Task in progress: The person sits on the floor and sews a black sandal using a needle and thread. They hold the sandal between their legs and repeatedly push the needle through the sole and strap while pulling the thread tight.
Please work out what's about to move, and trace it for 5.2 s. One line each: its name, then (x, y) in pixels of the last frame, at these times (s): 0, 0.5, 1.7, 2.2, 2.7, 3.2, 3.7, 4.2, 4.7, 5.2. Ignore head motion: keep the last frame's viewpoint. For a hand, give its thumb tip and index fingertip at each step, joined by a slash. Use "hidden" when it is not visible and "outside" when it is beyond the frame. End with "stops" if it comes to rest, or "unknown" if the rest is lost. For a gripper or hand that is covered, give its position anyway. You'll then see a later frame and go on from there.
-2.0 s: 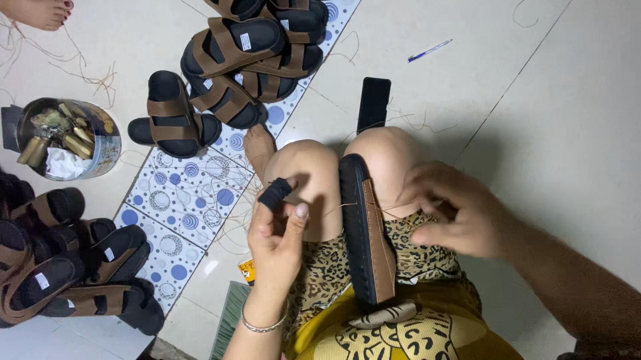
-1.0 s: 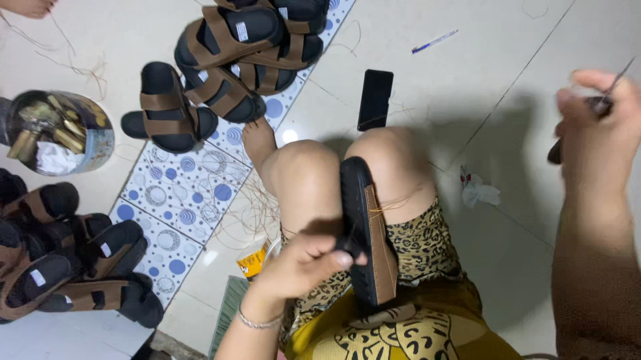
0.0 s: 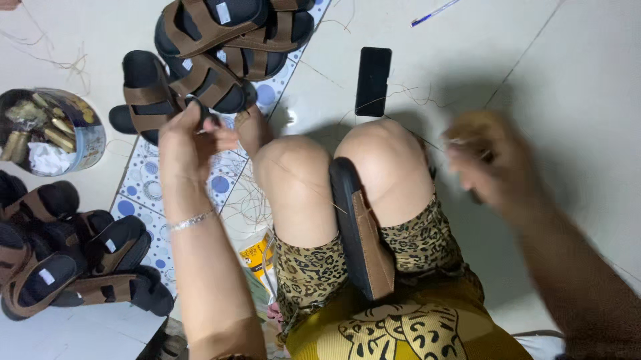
sewing awl with dark handle: (479, 160) (408, 208) (389, 201) (485, 189) (443, 203) (417, 218) (416, 210) (598, 87) (406, 217) (407, 220)
tan sewing thread: (363, 210) (347, 217) (321, 222) (370, 204) (356, 211) (355, 210) (360, 208) (372, 207) (356, 212) (356, 210)
left hand: (197, 103)/(207, 122) (354, 238)/(333, 214) (313, 251)/(325, 248) (323, 224)/(309, 228) (190, 206)/(175, 201) (276, 199)/(258, 177) (310, 207)/(303, 194) (326, 240)/(327, 252) (304, 225)/(306, 205) (318, 227)/(326, 213)
right hand: (452, 151)/(446, 152) (404, 224)/(376, 207) (381, 214)/(366, 188) (486, 195)/(450, 161) (413, 237)/(402, 208) (392, 225)/(383, 208) (400, 207)/(389, 205) (549, 73)/(552, 81) (396, 203)/(373, 194) (396, 211)/(381, 201)

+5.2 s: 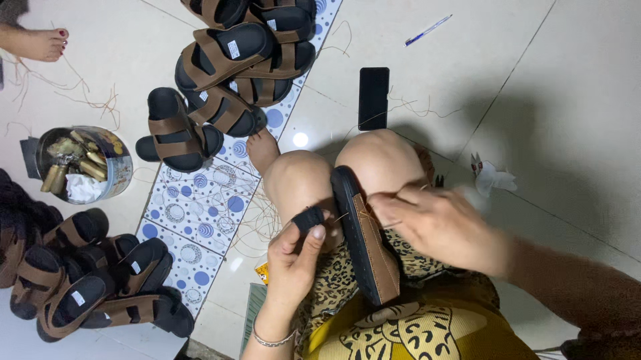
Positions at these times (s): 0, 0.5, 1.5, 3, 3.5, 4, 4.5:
sewing awl with dark handle: (406, 220) (451, 167) hidden (389, 195) (482, 166) (427, 176) hidden
tan sewing thread: (357, 213) (371, 209) (362, 207) (314, 216) (370, 197) (366, 196) (361, 198)
left hand: (321, 230)/(328, 218) (333, 234)/(351, 223) (236, 162)/(223, 162) (324, 246)/(334, 240) (336, 216)/(329, 212) (302, 215)/(305, 208) (187, 225)/(169, 211)
right hand: (395, 213)/(380, 204) (450, 166)/(438, 145) (447, 168)/(440, 151) (391, 209)/(375, 183) (463, 184)/(426, 159) (403, 180)/(400, 187) (398, 221)/(407, 218)

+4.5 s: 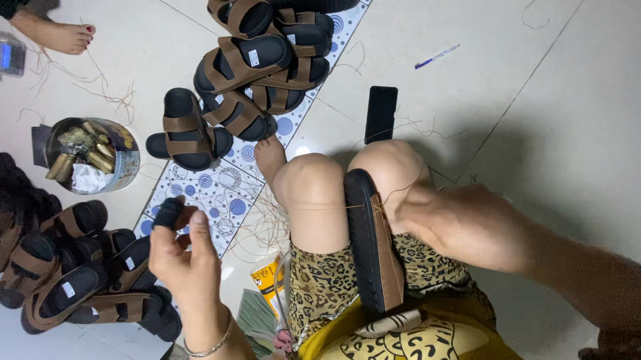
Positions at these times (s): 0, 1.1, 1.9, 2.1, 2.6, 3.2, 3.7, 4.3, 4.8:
sewing awl with dark handle: hidden (419, 210) hidden hidden hidden (410, 237) (635, 214) (428, 219) (422, 217)
tan sewing thread: (369, 205) (357, 199) (353, 215) (353, 215) (353, 215) (381, 229) (403, 204) (369, 220) (369, 220)
left hand: (200, 216)/(184, 201) (279, 113)/(286, 96) (388, 274)/(343, 246) (394, 273)/(358, 255) (386, 278)/(363, 271) (398, 260)/(356, 184) (382, 247)/(347, 222) (364, 244)/(345, 190) (370, 245)/(358, 185)
right hand: (404, 229)/(412, 227) (388, 204)/(386, 219) (376, 235)/(372, 196) (366, 242)/(371, 199) (375, 258)/(376, 221) (391, 229)/(384, 226) outside (431, 234)/(396, 215) (426, 232)/(389, 218)

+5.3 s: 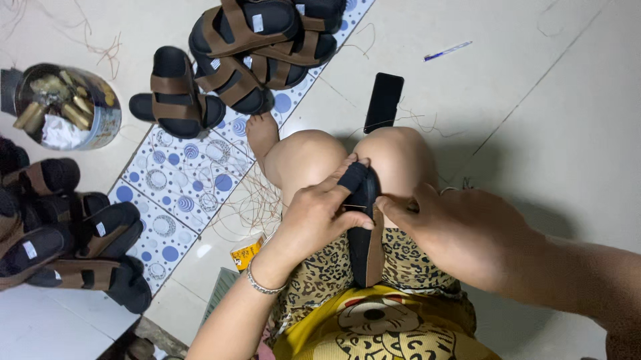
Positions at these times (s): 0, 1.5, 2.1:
sewing awl with dark handle: (409, 206) (478, 207) (453, 203)
tan sewing thread: (356, 206) (386, 205) (382, 207)
left hand: (374, 227)/(350, 197) (332, 205)/(322, 201) (411, 276)/(406, 280)
right hand: (429, 220)/(394, 203) (451, 219)/(434, 208) (418, 208)/(416, 215)

